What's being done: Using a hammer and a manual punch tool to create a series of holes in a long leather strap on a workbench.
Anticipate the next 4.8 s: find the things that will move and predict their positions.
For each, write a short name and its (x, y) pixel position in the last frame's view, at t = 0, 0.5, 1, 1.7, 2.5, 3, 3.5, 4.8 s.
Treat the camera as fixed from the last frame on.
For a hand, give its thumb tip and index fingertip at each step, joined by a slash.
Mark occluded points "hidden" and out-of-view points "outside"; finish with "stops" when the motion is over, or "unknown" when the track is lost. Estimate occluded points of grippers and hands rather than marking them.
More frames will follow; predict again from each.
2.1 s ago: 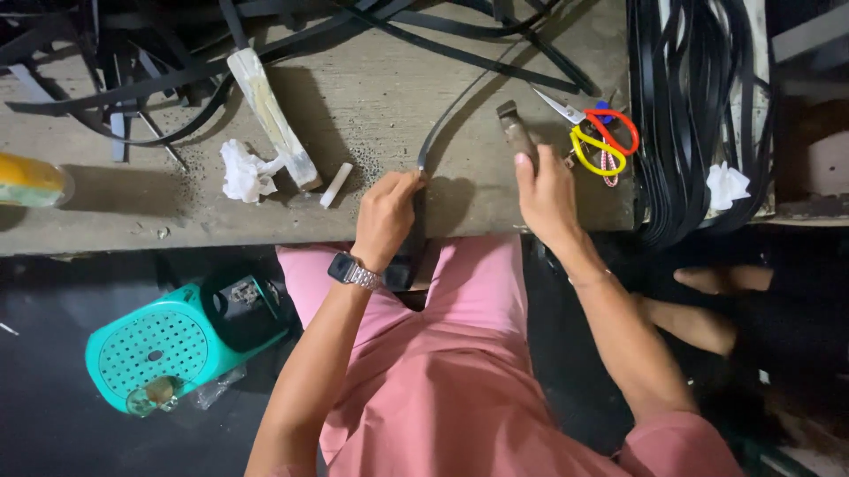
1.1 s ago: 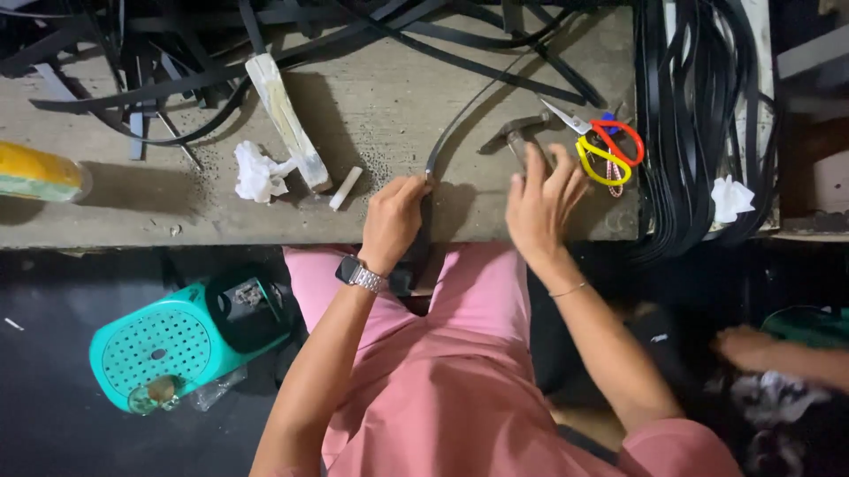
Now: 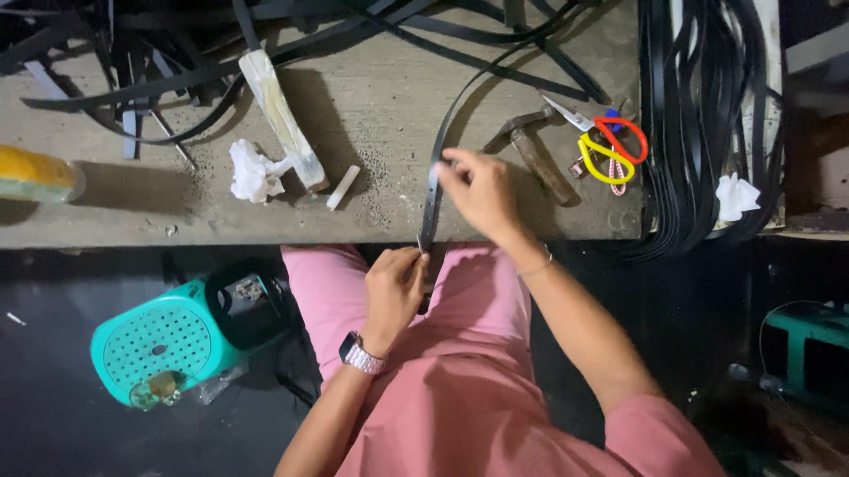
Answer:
wooden-handled hammer: (535, 158) (535, 158) (535, 158) (535, 158) (535, 158) (535, 158) (532, 152) (528, 136)
thin metal hole punch: (422, 250) (412, 262) (432, 266) (416, 165) (420, 166) (422, 168) (432, 187) (434, 181)
long black leather strap: (447, 119) (418, 124) (430, 127) stops
left hand: (425, 257)/(426, 258) (417, 271)/(420, 274) (434, 273)/(437, 275) (419, 172)/(421, 170) (422, 173)/(422, 172) (425, 176)/(426, 176) (421, 190)/(431, 197) (425, 186)/(431, 194)
right hand: (436, 168)/(441, 159) (420, 159)/(431, 141) (431, 227)/(429, 178) (432, 232)/(439, 183) (436, 231)/(433, 176) (433, 231)/(434, 176) (527, 171)/(545, 149) (507, 165)/(518, 143)

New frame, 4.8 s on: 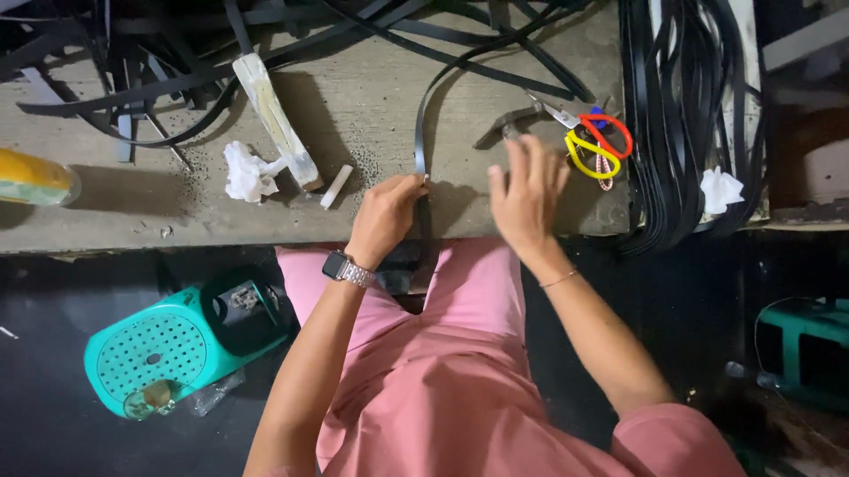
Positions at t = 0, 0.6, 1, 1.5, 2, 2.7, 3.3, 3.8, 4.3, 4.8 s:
wooden-handled hammer: (515, 135) (524, 147) (524, 147) (524, 147) (492, 171) (512, 141) (511, 154) stops
thin metal hole punch: (424, 180) (402, 159) (406, 157) (418, 162) (424, 168) (423, 167) (366, 146) (416, 265) (352, 242) (375, 247)
long black leather strap: (419, 122) (419, 121) (419, 121) (420, 117) (420, 117) (422, 113) (420, 112) (422, 128) (399, 128) (404, 120)
left hand: (415, 185)/(421, 193) (402, 157)/(410, 161) (408, 161)/(414, 166) (412, 168)/(420, 178) (411, 175)/(420, 180) (414, 174)/(417, 181) (367, 144)/(387, 157) (418, 267)/(425, 282) (353, 242)/(366, 251) (375, 246)/(387, 254)
right hand: (495, 164)/(505, 142) (421, 211)/(423, 169) (420, 212)/(423, 169) (456, 174)/(461, 148) (485, 194)/(489, 173) (505, 160)/(523, 139) (414, 211)/(421, 168) (445, 198)/(433, 177) (385, 240)/(385, 196) (398, 271)/(405, 269)

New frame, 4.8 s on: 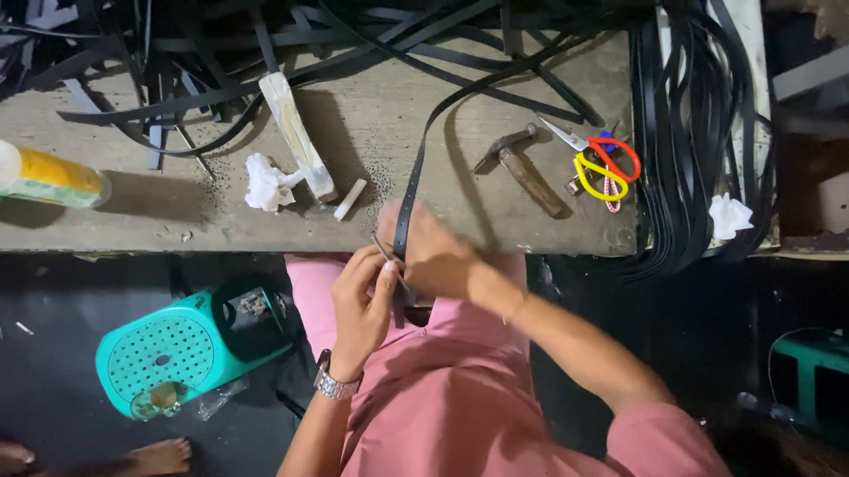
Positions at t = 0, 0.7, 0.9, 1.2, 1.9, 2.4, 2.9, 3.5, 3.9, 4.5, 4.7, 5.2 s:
thin metal hole punch: (390, 262) (440, 226) (427, 199) (429, 212) stops
long black leather strap: (423, 143) (455, 114) (456, 108) (465, 110) (544, 135) outside hidden hidden hidden hidden hidden hidden
long black leather strap: hidden hidden hidden hidden hidden hidden hidden hidden (635, 270) (659, 267) (648, 272) (543, 175)
left hand: (390, 261)/(402, 270) (447, 238)/(448, 244) (428, 209)/(422, 211) (438, 203)/(436, 174) (429, 115)/(393, 73) unknown
right hand: (409, 287)/(415, 285) (496, 197)/(472, 164) (498, 203)/(482, 158) (504, 212)/(488, 171) (754, 194)/(742, 186) outside/(811, 2) (593, 28)/(586, 25) (681, 246)/(689, 222) (676, 267)/(681, 259) (666, 258)/(684, 261) (643, 254)/(653, 259) (518, 200)/(514, 203)

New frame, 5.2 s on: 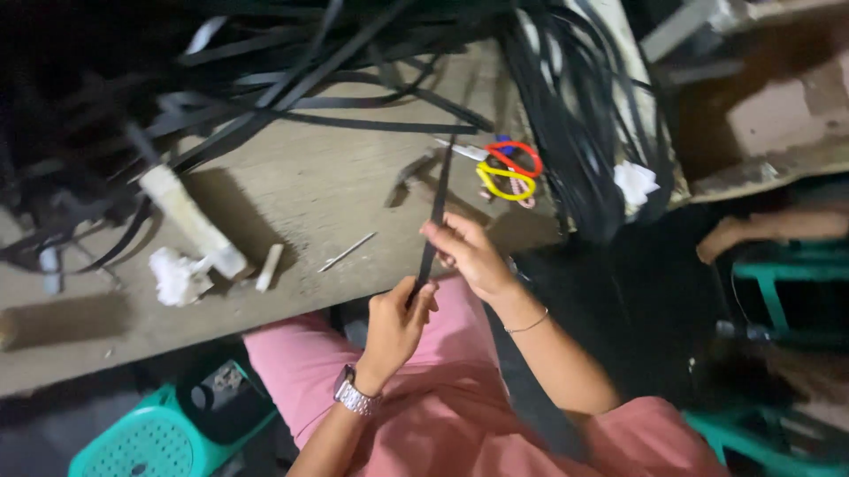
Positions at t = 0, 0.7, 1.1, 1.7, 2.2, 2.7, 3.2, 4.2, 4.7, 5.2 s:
thin metal hole punch: (348, 252) (348, 252) (354, 254) (369, 282) (339, 292) (328, 259) (319, 258) (324, 252) (328, 247) (332, 242)
long black leather strap: (442, 192) (321, 214) (317, 203) (318, 212) (326, 221) (325, 209) (326, 205) (329, 194) stops
left hand: (430, 287)/(436, 300) (352, 310)/(370, 310) (350, 282)/(343, 271) (361, 286)/(352, 267) (320, 297)/(324, 285) (321, 260)/(320, 254) (305, 259)/(306, 255) (314, 247)/(322, 242) (316, 243)/(323, 238) (320, 237)/(331, 234)
right hand: (425, 222)/(424, 224) (315, 146)/(313, 158) (371, 247)/(374, 246) (378, 276)/(374, 272) (370, 276)/(373, 251) (372, 264)/(370, 259) (365, 277)/(360, 252) (353, 285)/(344, 234) (355, 283)/(340, 226) (359, 281)/(343, 226)

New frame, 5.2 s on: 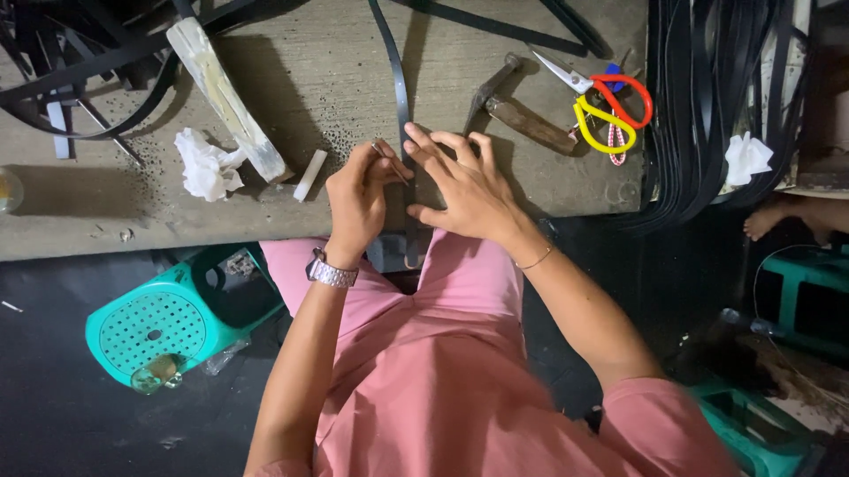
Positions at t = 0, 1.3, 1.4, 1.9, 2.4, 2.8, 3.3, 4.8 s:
wooden-handled hammer: (521, 119) (521, 119) (521, 119) (517, 120) (470, 196) (464, 200) (465, 197) (522, 136)
thin metal hole punch: (393, 164) (401, 168) (407, 171) (418, 184) (412, 177) (409, 176) (411, 180) (392, 150)
left hand: (380, 156)/(394, 154) (399, 167)/(411, 174) (404, 172)/(418, 178) (412, 183)/(419, 183) (409, 185)/(409, 185) (410, 185)/(405, 187) (408, 184)/(405, 190) (402, 151)/(404, 156)
right hand: (409, 212)/(405, 146) (411, 213)/(406, 144) (413, 213)/(406, 145) (505, 132)/(528, 109) (468, 216)/(478, 196) (466, 221)/(474, 200) (471, 214)/(481, 192) (406, 207)/(412, 159)

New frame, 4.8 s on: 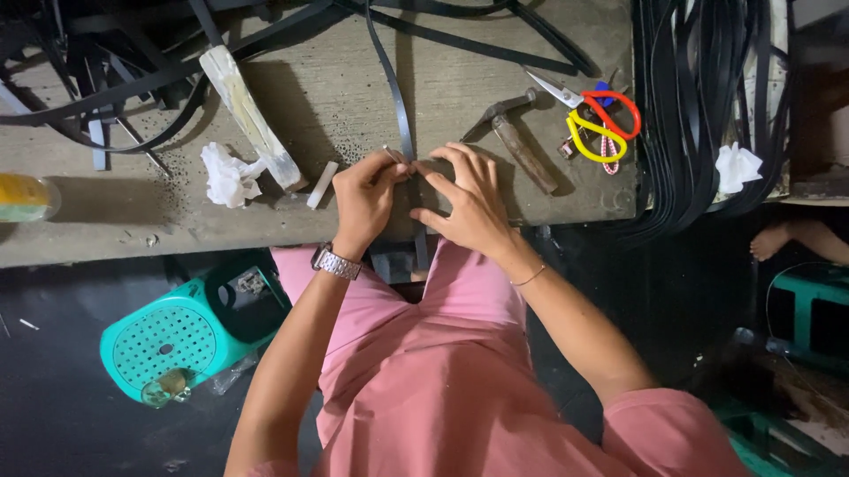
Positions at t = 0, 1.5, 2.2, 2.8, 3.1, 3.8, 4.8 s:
wooden-handled hammer: (516, 144) (499, 152) (511, 131) (511, 131) (511, 131) (508, 130) (520, 119)
thin metal hole punch: (397, 159) (410, 166) (374, 149) (394, 155) (398, 155) (413, 165) (417, 165)
left hand: (406, 160)/(408, 165) (409, 173)/(413, 181) (384, 149)/(392, 160) (402, 157)/(408, 160) (404, 159)/(409, 161) (407, 171)/(410, 177) (407, 172)/(412, 175)
right hand: (410, 213)/(415, 169) (493, 174)/(504, 165) (413, 201)/(412, 164) (412, 215)/(413, 167) (412, 214)/(413, 166) (501, 151)/(518, 142) (516, 133)/(532, 114)

